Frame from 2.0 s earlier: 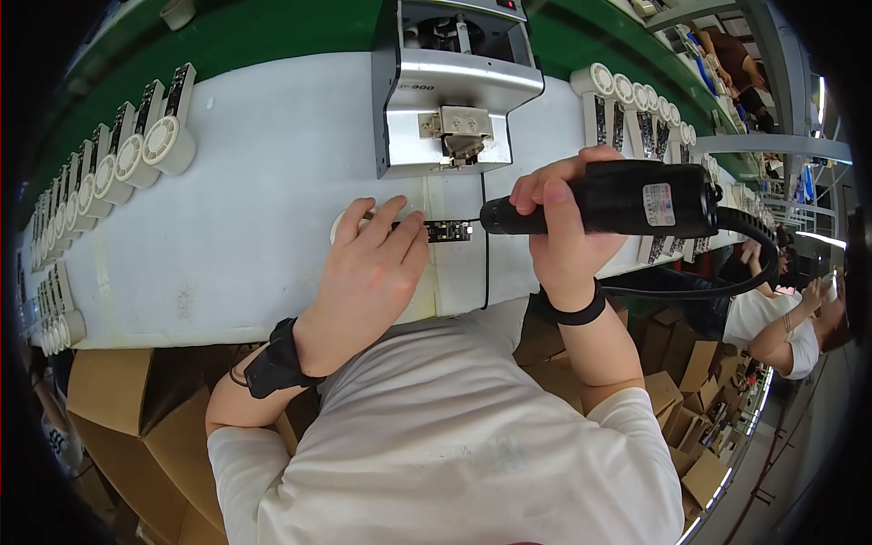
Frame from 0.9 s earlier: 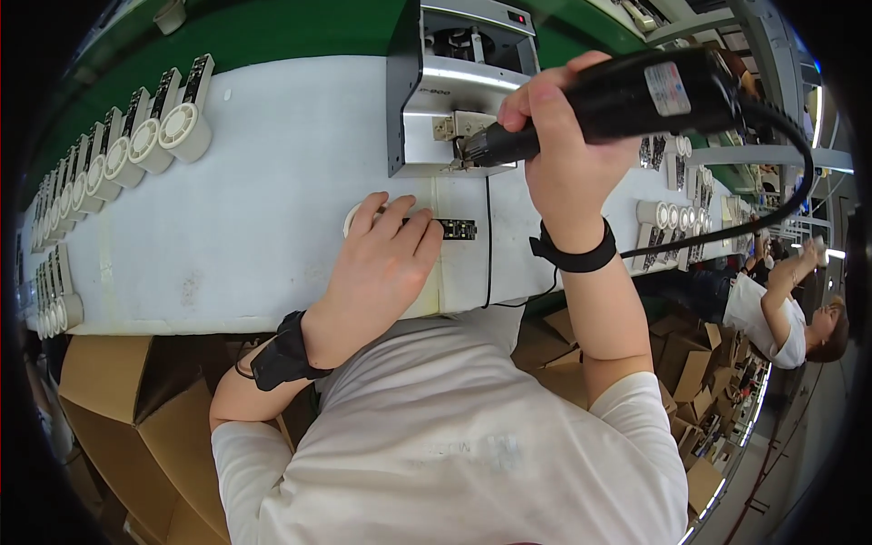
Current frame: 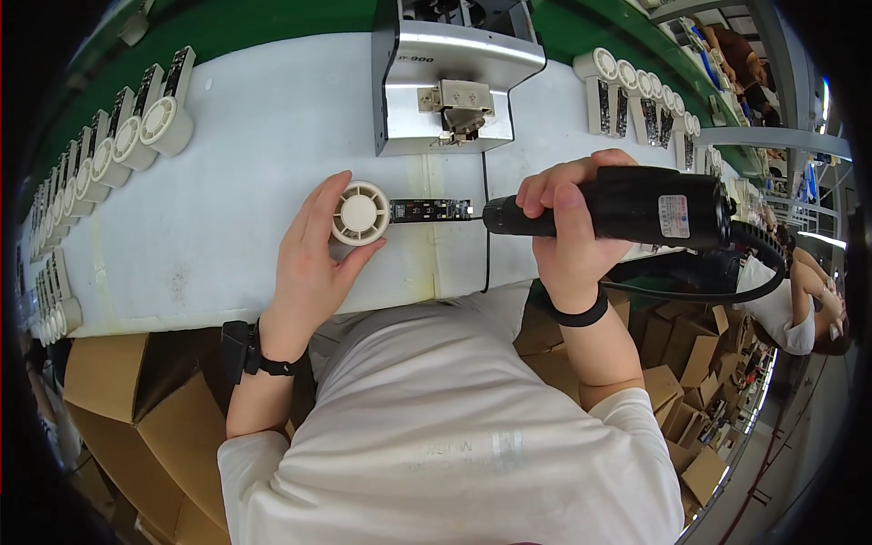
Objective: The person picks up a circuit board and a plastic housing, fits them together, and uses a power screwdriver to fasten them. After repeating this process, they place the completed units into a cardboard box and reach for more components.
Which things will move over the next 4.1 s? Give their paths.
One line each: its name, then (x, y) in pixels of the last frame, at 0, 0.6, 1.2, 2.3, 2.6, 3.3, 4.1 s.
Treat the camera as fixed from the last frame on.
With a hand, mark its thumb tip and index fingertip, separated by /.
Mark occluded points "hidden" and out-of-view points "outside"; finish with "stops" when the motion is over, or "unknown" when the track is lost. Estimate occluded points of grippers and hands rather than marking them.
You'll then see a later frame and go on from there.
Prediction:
black electric screwdriver: (610, 208) (600, 215) (600, 60) (561, 143) (554, 146) (575, 131) (603, 146)
right hand: (554, 185)/(594, 153) (533, 196)/(573, 159) (535, 46)/(563, 3) (441, 142)/(481, 70) (432, 151)/(473, 78) (461, 132)/(478, 83) (531, 120)/(575, 58)

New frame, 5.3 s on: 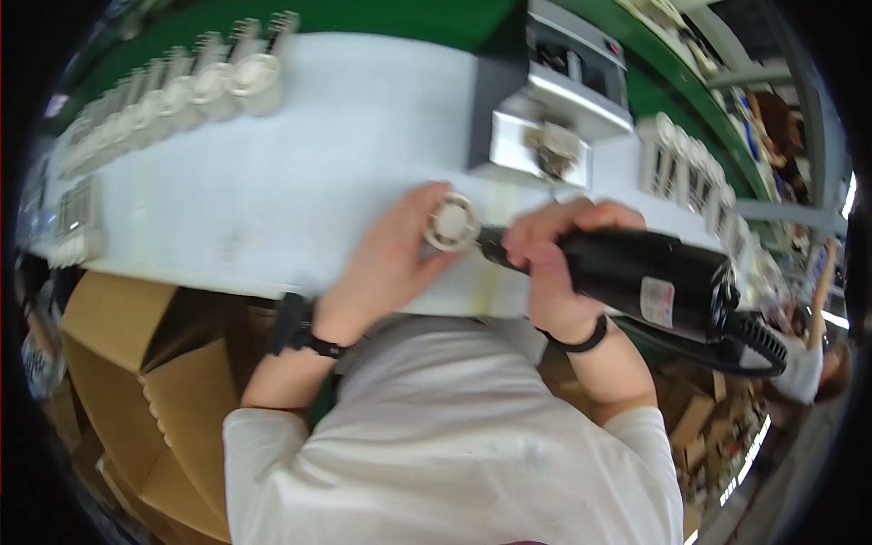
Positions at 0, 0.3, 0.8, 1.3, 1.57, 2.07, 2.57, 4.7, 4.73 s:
black electric screwdriver: (613, 270) (594, 263) (701, 298) (681, 338) (671, 354) (659, 373) (703, 345) (681, 236) (681, 235)
white fan housing with circuit board: (473, 232) (486, 236) (283, 144) outside outside stops
white fan housing with circuit board: hidden hidden (660, 151) (660, 151) (660, 151) (648, 151) (513, 261) (492, 233) (492, 233)
left hand: (456, 252)/(449, 188) (469, 252)/(465, 196) (271, 182)/(261, 136) outside outside (644, 134)/(658, 124) (488, 263)/(489, 205) (126, 342)/(113, 219) (137, 329)/(129, 208)
right hand: (534, 240)/(578, 215) (535, 244)/(578, 223) (714, 286)/(722, 259) (687, 321)/(693, 311) (672, 341)/(680, 334) (660, 361)/(669, 350) (703, 334)/(722, 306) (637, 207)/(664, 182) (637, 207)/(665, 183)

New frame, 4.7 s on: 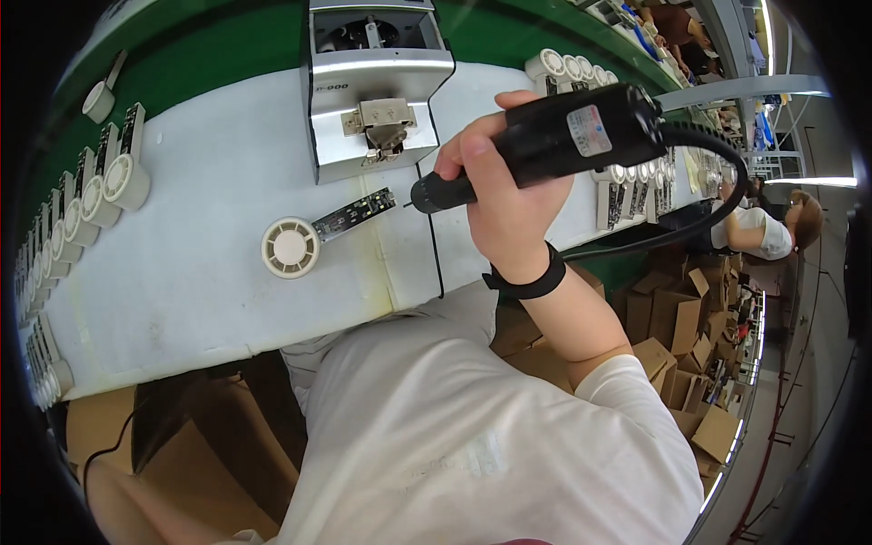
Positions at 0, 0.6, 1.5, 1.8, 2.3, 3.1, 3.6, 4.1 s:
black electric screwdriver: (542, 144) (534, 154) (523, 167) (521, 166) (508, 174) (503, 50) (534, 153) (527, 148)
white fan housing with circuit board: (319, 232) (324, 230) (325, 232) (324, 232) (326, 232) (336, 238) stops
left hand: (76, 422)/(47, 335) (330, 266)/(269, 216) (325, 263)/(278, 217) (324, 263)/(276, 219) (325, 263)/(278, 220) (329, 266)/(285, 216) stops
right hand: (471, 136)/(500, 96) (486, 140)/(514, 94) (468, 155)/(502, 108) (464, 151)/(501, 108) (439, 166)/(470, 133) (421, 53)/(446, 14) (474, 141)/(501, 99) (465, 140)/(492, 106)

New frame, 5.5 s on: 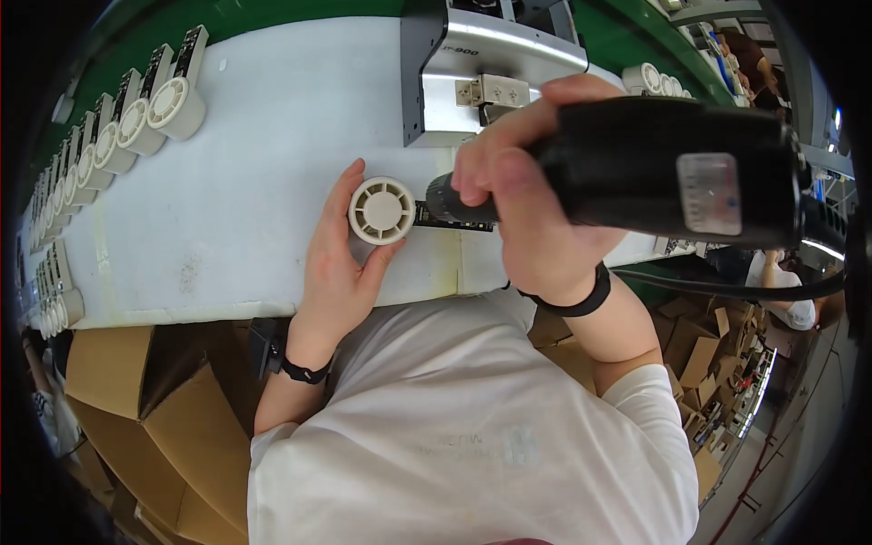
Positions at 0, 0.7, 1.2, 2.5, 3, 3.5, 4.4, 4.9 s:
black electric screwdriver: (627, 172) (597, 173) (677, 135) (595, 243) (590, 223) (594, 232) (608, 271) (672, 249)
white fan housing with circuit board: (413, 214) (412, 212) (417, 212) (423, 211) hidden hidden (415, 219) (77, 283)
right hand: (505, 150)/(551, 73) (443, 170)/(467, 112) (629, 83)/(659, 45) (493, 229)/(547, 135) (484, 210)/(535, 121) (479, 218)/(536, 135) (566, 258)/(612, 198) (682, 231)/(688, 188)

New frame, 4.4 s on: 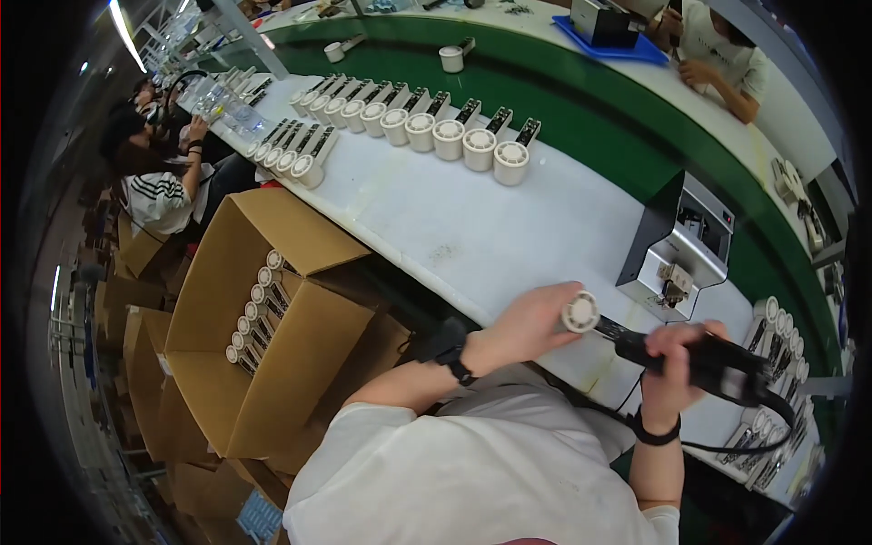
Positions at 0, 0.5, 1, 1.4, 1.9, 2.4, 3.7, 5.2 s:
black electric screwdriver: (692, 362) (731, 399) (722, 418) (701, 445) (689, 493) (759, 455) (737, 347) (747, 274)
white fan housing with circuit board: (597, 323) (331, 166) (318, 162) (340, 167) stops
white fan housing with circuit board: hidden hidden (746, 427) (746, 427) (740, 422) (638, 376) (602, 323) hidden
left hand: (573, 329)/(575, 282) (341, 177)/(311, 180) (309, 163)/(291, 154) (683, 314)/(719, 291) (740, 409)/(762, 406) (621, 375)/(651, 341) (586, 335)/(588, 286) unknown
right hand: (676, 348)/(705, 323) (739, 384)/(753, 360) (715, 406)/(730, 392) (683, 442)/(704, 425) (675, 481)/(697, 469) (744, 448)/(760, 419) (715, 321)/(735, 310) (719, 265)/(743, 247)

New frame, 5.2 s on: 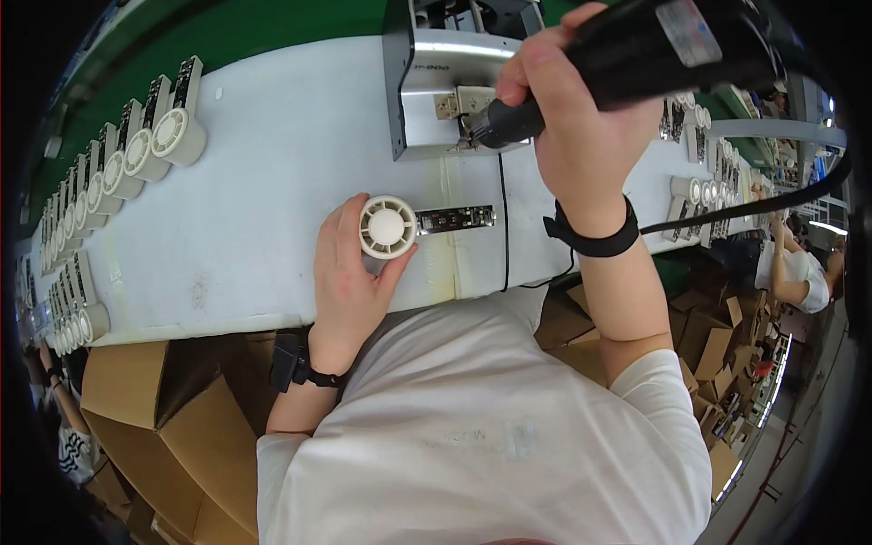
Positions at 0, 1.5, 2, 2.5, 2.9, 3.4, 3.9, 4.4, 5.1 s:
black electric screwdriver: (627, 65) (654, 324) (644, 351) (635, 370) (647, 353) (641, 269) (595, 177) (595, 177) (568, 150)
right hand: (552, 67)/(592, 17) (656, 352)/(701, 234) (647, 395)/(706, 277) (634, 422)/(698, 317) (649, 396)/(710, 291) (623, 250)/(660, 152) (473, 168)/(515, 95) (461, 171)/(509, 98) (434, 171)/(453, 127)

